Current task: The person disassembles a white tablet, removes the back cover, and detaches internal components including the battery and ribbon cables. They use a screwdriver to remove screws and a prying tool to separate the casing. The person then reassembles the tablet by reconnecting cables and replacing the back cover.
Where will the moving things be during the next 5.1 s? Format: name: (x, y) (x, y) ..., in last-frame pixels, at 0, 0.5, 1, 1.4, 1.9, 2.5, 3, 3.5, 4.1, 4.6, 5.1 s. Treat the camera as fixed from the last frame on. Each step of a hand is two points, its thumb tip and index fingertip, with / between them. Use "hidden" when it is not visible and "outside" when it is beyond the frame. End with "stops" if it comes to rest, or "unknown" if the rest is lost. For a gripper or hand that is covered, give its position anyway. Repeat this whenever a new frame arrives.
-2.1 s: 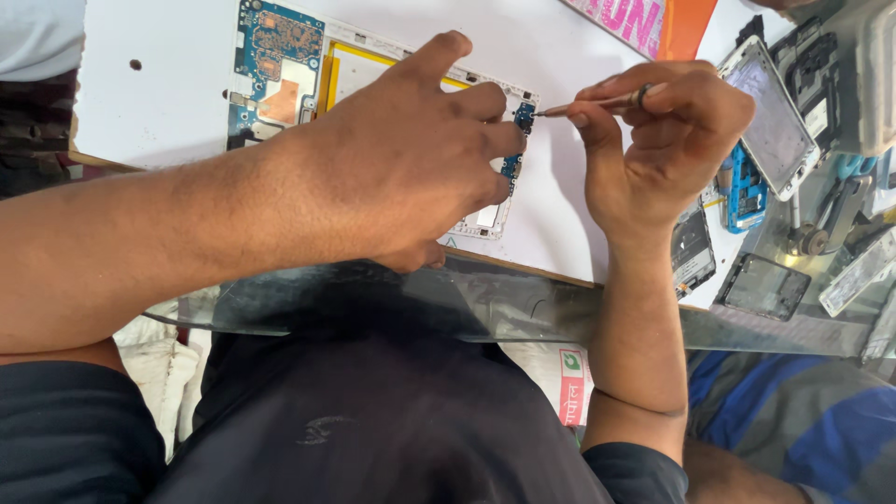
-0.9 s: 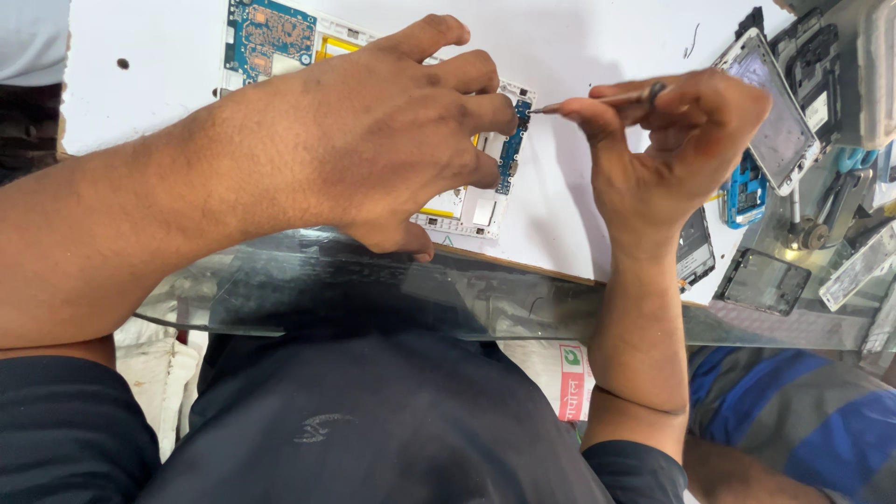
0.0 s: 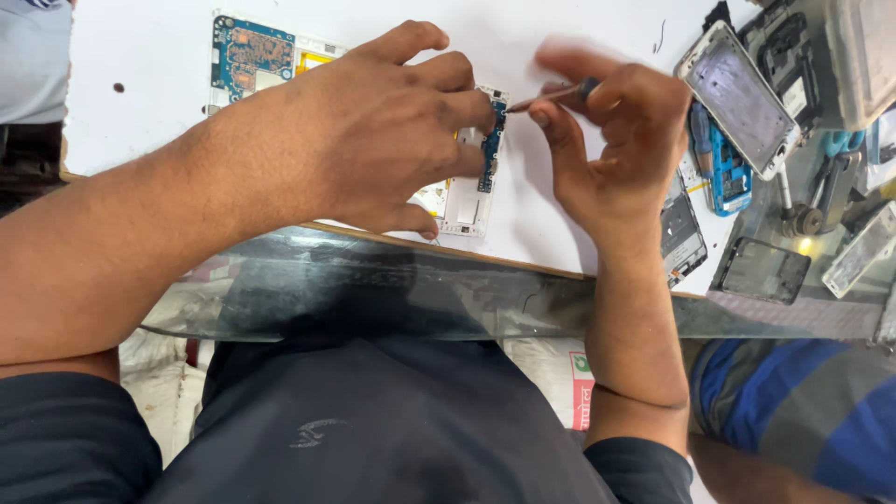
opened white tablet: (353, 123) (365, 127) (400, 138) (391, 146) (389, 140) (352, 88) (361, 112) (374, 125) (384, 135) (382, 137) (398, 151)
copper precision screwdriver: (554, 97) (575, 91) (542, 135) (536, 174) (532, 175) (575, 81) (551, 96) (553, 88) (574, 102) (546, 126) (561, 83)
left hand: (424, 229)/(466, 163) (389, 233)/(470, 108) (367, 240)/(476, 150) (329, 244)/(440, 161) (342, 266)/(480, 142) (375, 212)/(464, 110) (406, 215)/(471, 92) unknown
right hand: (539, 96)/(610, 86) (554, 83)/(632, 74) (543, 179)/(538, 159) (499, 225)/(516, 196) (490, 214)/(509, 193) (559, 123)/(543, 111) (573, 71)/(568, 62) (581, 70)/(591, 66) (538, 118)/(602, 87) (538, 133)/(593, 85) (584, 110)/(562, 88)

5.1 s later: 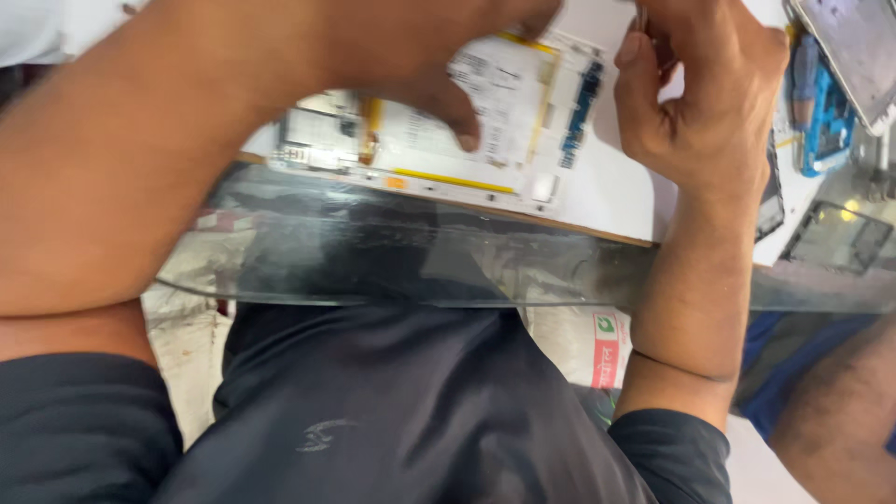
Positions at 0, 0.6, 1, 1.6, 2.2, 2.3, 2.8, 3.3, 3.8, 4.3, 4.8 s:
opened white tablet: (437, 98) (467, 57) (482, 25) (482, 25) (454, 19) (454, 17) (454, 22) (458, 20) (462, 21) (463, 13) (455, 17)
copper precision screwdriver: (641, 20) outside outside (573, 152) (479, 147) (480, 145) (472, 139) (477, 134) (513, 120) (498, 132) (491, 137)
left hand: (470, 133)/(522, 27) (487, 106)/outside (381, 163)/outside (398, 142)/(407, 88) (417, 152)/(429, 104) (420, 154)/(430, 104) (416, 145)/(431, 114) (422, 141)/(431, 117) (421, 134)/(435, 110) (414, 127)/(433, 102) (422, 131)/(436, 106)
right hand: (663, 56)/(644, 25) (591, 53)/(607, 7) (672, 22)/outside (585, 169)/(642, 143) (515, 166)/(517, 151) (515, 162)/(515, 149) (516, 163)/(511, 153) (519, 159)/(517, 149) (548, 135)/(533, 136) (539, 151)/(532, 143) (533, 157)/(528, 149)

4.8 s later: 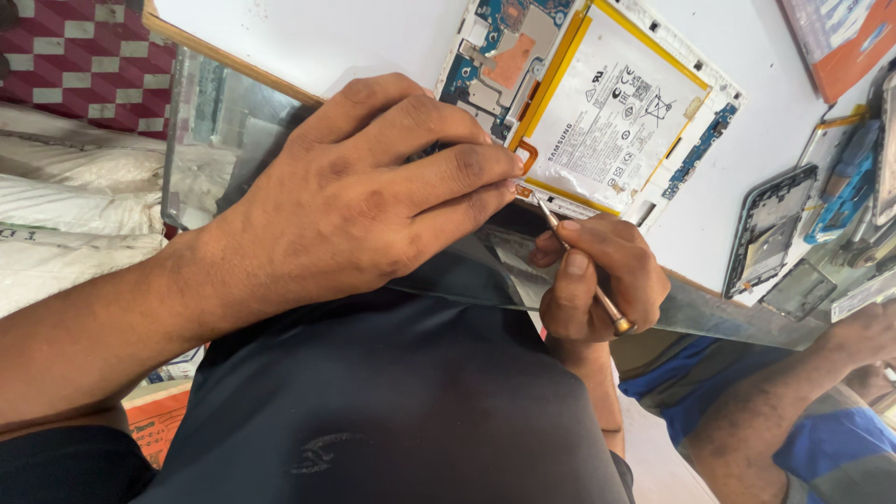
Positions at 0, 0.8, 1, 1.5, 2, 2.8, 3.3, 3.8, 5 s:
opened white tablet: (581, 104) (568, 101) (577, 96) (608, 103) (647, 167) (647, 167) (647, 167) (647, 167) (597, 134)
copper precision screwdriver: (580, 262) (609, 203) (623, 230) hidden hidden (764, 121) stops
left hand: (475, 200)/(500, 176) (462, 205)/(495, 181) (455, 209)/(493, 180) (451, 219)/(496, 186) (507, 121)/(536, 108) outside outside unknown
right hand: (581, 246)/(572, 228) (602, 192)/(570, 191) (628, 225)/(591, 217) (728, 273)/(704, 254) (811, 271)/(803, 262) (760, 161)/(829, 112) unknown

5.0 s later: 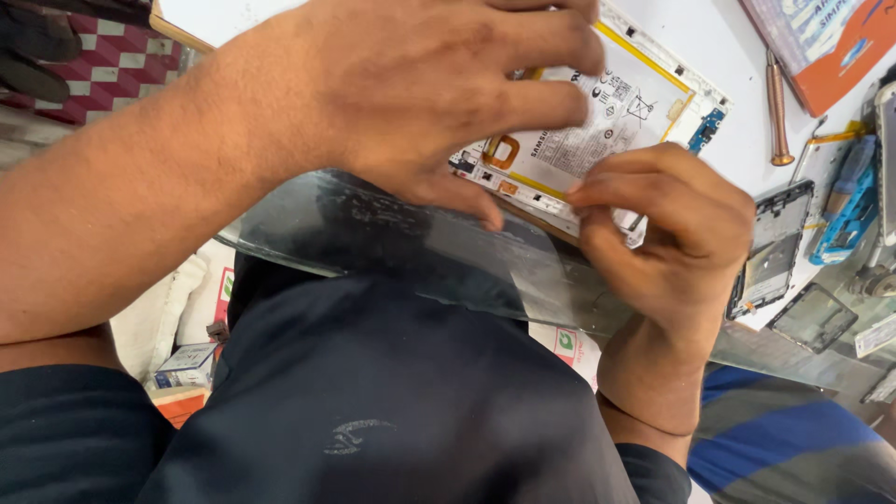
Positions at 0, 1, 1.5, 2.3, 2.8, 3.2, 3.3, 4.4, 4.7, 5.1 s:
opened white tablet: (588, 119) (574, 109) (572, 107) (556, 102) (566, 100) (562, 101) (560, 101) (560, 103) (567, 106) (573, 98)
tiny thin metal piece: hidden (539, 187) hidden hidden (523, 180) hidden hidden hidden hidden (523, 174)
left hand: (495, 213)/(560, 112) (518, 206)/(569, 95) (518, 212)/(564, 96) (509, 204)/(557, 92) (500, 193)/(552, 86) (504, 202)/(557, 90) (505, 201)/(559, 88) (511, 208)/(554, 98) (513, 191)/(560, 93) (503, 190)/(573, 74)
right hand: (595, 199)/(593, 182) (550, 192)/(550, 181) (547, 195)/(544, 183) (541, 180)/(529, 164) (543, 179)/(536, 168) (544, 176)/(537, 169) (541, 176)/(537, 167) (537, 178)/(534, 169) (548, 179)/(538, 169) (546, 170)/(534, 159)

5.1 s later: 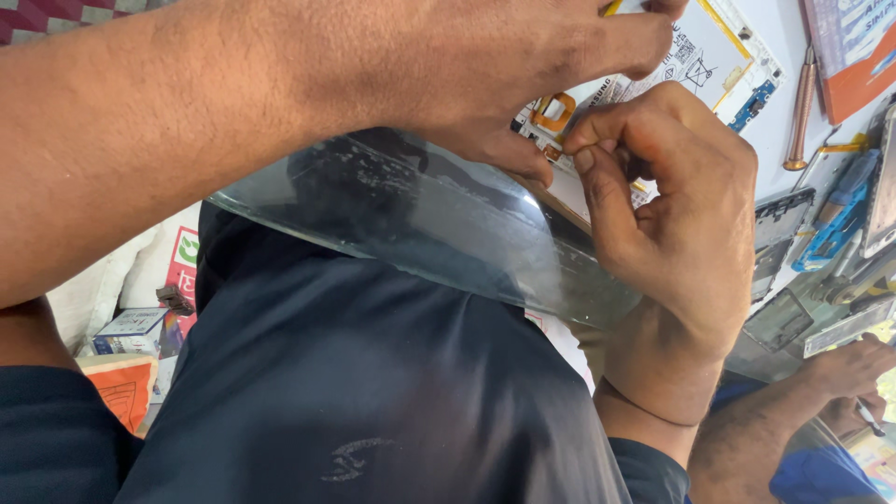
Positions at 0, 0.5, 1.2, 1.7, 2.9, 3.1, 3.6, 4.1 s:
opened white tablet: (633, 67) (643, 62) (635, 61) hidden (705, 68) (705, 68) (645, 79) (603, 86)
tiny thin metal piece: (564, 150) (587, 147) (573, 150) (563, 149) (678, 107) (680, 111) (597, 166) (538, 164)
left hand: (528, 165)/(642, 38) (537, 163)/(642, 50) (527, 172)/(634, 69) unknown
right hand: (590, 149)/(582, 134) (609, 140)/(607, 128) (603, 150)/(595, 133) (588, 151)/(584, 141) (707, 92)/(730, 100) (691, 106)/(723, 100) (617, 160)/(628, 157) (526, 116)/(540, 104)

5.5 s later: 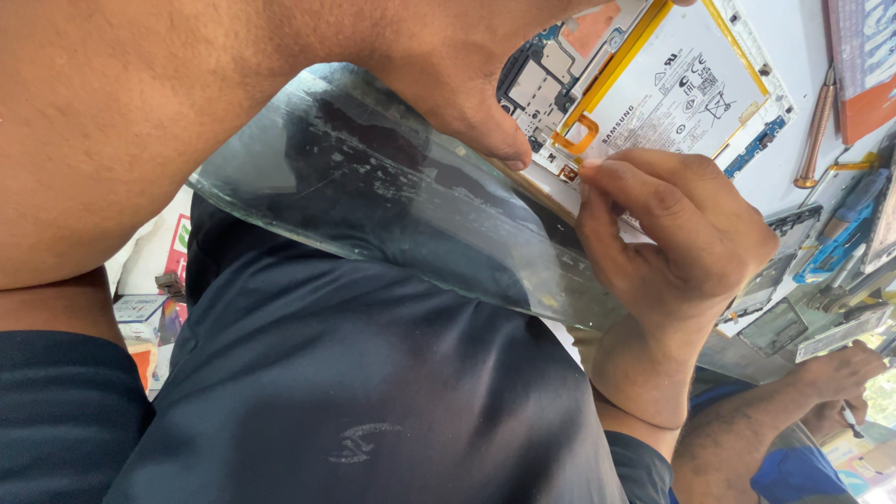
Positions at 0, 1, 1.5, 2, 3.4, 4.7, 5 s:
left hand: (510, 150)/(624, 12) (517, 149)/(608, 18) (538, 172)/(624, 46) (537, 170)/(640, 47) (527, 146)/(609, 28) (521, 157)/(603, 41) (523, 157)/(615, 56)
right hand: (600, 178)/(600, 175) (575, 132)/(597, 136) (585, 162)/(602, 167) (586, 165)/(590, 165) (592, 163)/(608, 162) (588, 168)/(615, 162) (581, 170)/(602, 179)

